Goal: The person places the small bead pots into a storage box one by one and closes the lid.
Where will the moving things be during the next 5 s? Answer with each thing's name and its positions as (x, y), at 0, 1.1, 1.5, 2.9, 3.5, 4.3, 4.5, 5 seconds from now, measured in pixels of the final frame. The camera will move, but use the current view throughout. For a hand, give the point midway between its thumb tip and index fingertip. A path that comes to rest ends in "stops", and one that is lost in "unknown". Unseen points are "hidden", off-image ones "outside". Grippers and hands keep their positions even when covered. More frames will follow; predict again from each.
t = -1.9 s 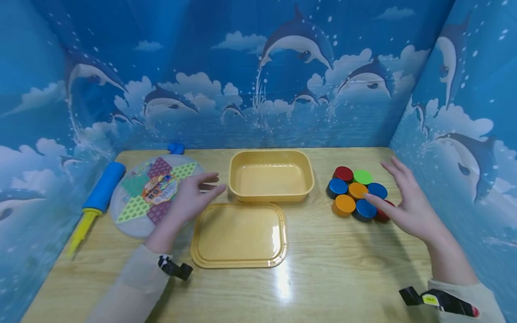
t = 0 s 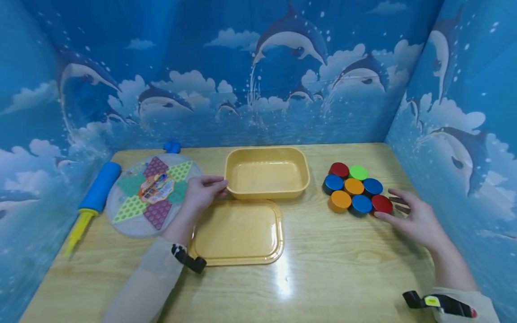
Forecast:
red bead pot: (381, 205) (386, 201) (377, 190) (312, 172) (286, 163) (256, 154) (251, 157) (245, 163)
right hand: (381, 201) (383, 198) (374, 188) (309, 171) (283, 163) (252, 156) (248, 158) (242, 164)

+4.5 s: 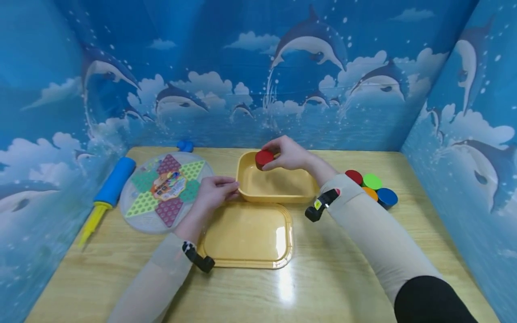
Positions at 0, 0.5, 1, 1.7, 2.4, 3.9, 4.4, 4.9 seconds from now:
red bead pot: (264, 160) (257, 166) (252, 168) stops
right hand: (261, 160) (254, 166) (248, 169) (251, 167) (274, 161) (364, 186) (378, 201) (378, 211)

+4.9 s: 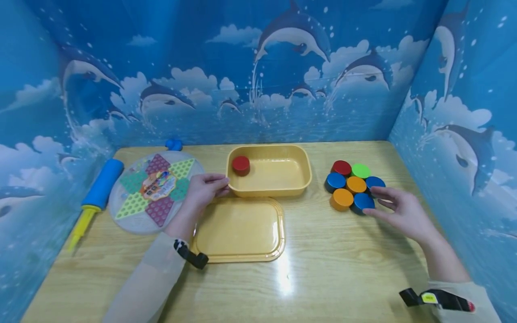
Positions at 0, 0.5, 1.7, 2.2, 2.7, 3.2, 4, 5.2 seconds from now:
blue bead pot: (363, 204) (363, 204) (360, 187) (336, 172) (307, 159) (285, 155) (263, 160) (258, 164)
right hand: (367, 200) (362, 202) (359, 184) (333, 169) (306, 156) (284, 154) (260, 161) (267, 158)

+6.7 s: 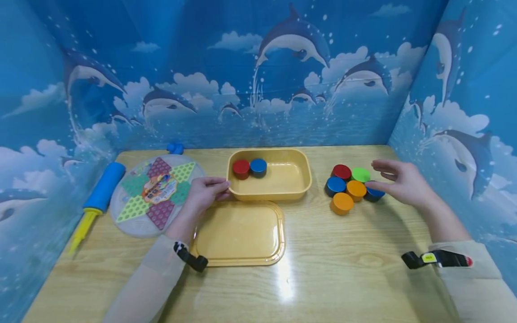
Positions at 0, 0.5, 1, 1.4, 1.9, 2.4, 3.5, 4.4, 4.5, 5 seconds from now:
blue bead pot: (374, 192) (375, 189) (378, 187) (383, 174) (353, 161) (316, 157) (276, 164) stops
right hand: (368, 173) (371, 187) (376, 185) (380, 172) (351, 159) (314, 156) (273, 164) (273, 164) (275, 164) (291, 159)

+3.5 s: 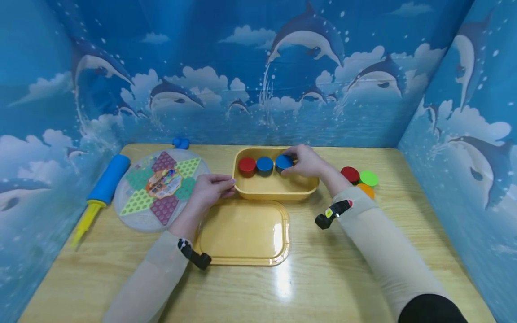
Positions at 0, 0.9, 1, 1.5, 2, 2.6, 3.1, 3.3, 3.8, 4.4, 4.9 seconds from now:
green bead pot: (368, 179) (368, 179) (368, 179) (368, 179) (368, 179) (368, 179) (368, 179) (372, 180) (378, 177) (375, 170) (360, 160)
right hand: (280, 164) (279, 164) (282, 163) (299, 159) (328, 161) (367, 165) (371, 178) (368, 180) (374, 177) (371, 168) (356, 160)

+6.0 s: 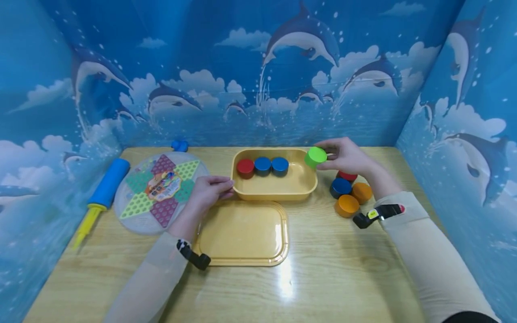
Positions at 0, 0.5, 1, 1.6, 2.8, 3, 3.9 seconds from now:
green bead pot: (316, 157) (304, 159) (298, 161) (296, 167) stops
right hand: (314, 157) (302, 158) (295, 161) (293, 168) (308, 165) (321, 168) (348, 196)

